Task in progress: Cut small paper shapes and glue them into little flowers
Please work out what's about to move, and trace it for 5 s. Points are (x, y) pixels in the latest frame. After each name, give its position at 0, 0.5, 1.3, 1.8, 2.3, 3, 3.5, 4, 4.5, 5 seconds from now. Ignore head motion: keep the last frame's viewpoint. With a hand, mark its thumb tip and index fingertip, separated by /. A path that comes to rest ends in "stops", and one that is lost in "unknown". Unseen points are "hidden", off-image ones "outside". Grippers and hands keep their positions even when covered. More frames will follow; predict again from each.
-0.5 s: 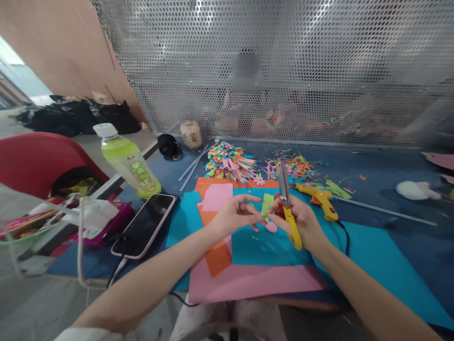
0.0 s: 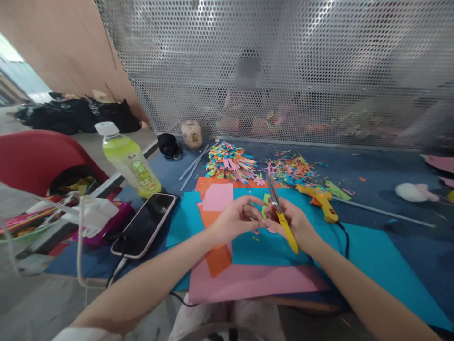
small green paper piece: (264, 216) (267, 218) (257, 207) (257, 204) (249, 192) (247, 193) stops
left hand: (268, 227)/(265, 206) (268, 222)/(262, 202) (256, 206)/(253, 191) (257, 207)/(254, 195) (249, 194)/(240, 186) stops

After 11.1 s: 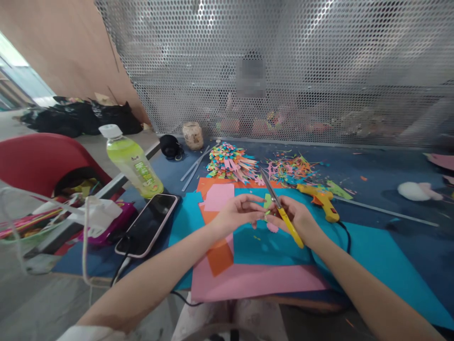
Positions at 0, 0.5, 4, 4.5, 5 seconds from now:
left hand: (266, 215)/(264, 202) (265, 215)/(263, 204) (265, 221)/(261, 208) (265, 222)/(261, 210) (261, 224)/(262, 210)

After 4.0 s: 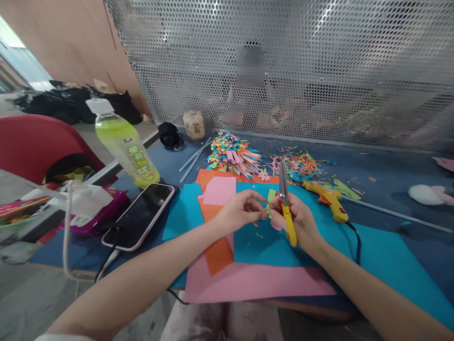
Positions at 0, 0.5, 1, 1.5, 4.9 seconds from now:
small green paper piece: (268, 211) (267, 212) (264, 208) (250, 179) (256, 184)
left hand: (270, 217)/(266, 203) (271, 219)/(266, 205) (266, 220)/(267, 206) (253, 179)/(250, 177) (260, 184)/(252, 186)

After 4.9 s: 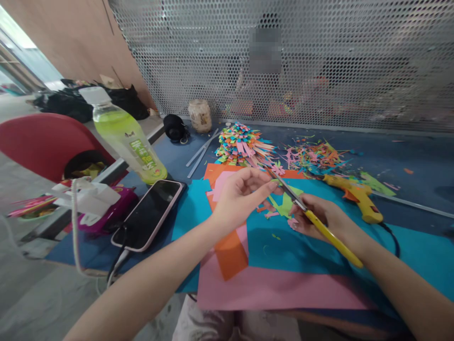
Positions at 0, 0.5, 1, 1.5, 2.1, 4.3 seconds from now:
left hand: (281, 182)/(270, 183) (282, 181)/(269, 185) (284, 183)/(270, 187) (278, 180)/(270, 183) (275, 175)/(267, 183) (275, 179)/(270, 184)

